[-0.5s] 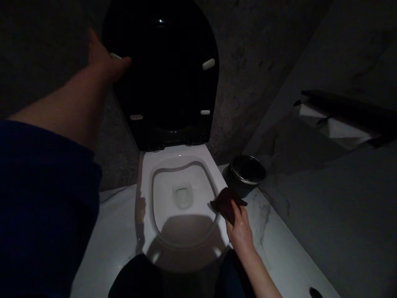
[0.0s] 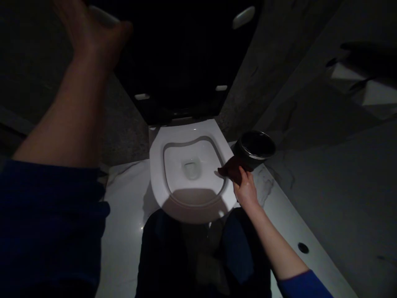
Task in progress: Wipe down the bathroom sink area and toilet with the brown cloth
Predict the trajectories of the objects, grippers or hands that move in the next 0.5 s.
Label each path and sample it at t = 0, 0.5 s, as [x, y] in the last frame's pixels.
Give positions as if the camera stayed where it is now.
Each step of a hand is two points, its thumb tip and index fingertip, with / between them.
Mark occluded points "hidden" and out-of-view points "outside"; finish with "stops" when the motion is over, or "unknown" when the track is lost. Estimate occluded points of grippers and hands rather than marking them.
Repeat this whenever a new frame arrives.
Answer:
brown cloth: [232, 170] [247, 186]
black toilet seat with lid: [177, 46] [203, 146]
left hand: [116, 19]/outside [138, 151]/[122, 128]
right hand: [234, 180]/[239, 168] [249, 182]/[249, 176]

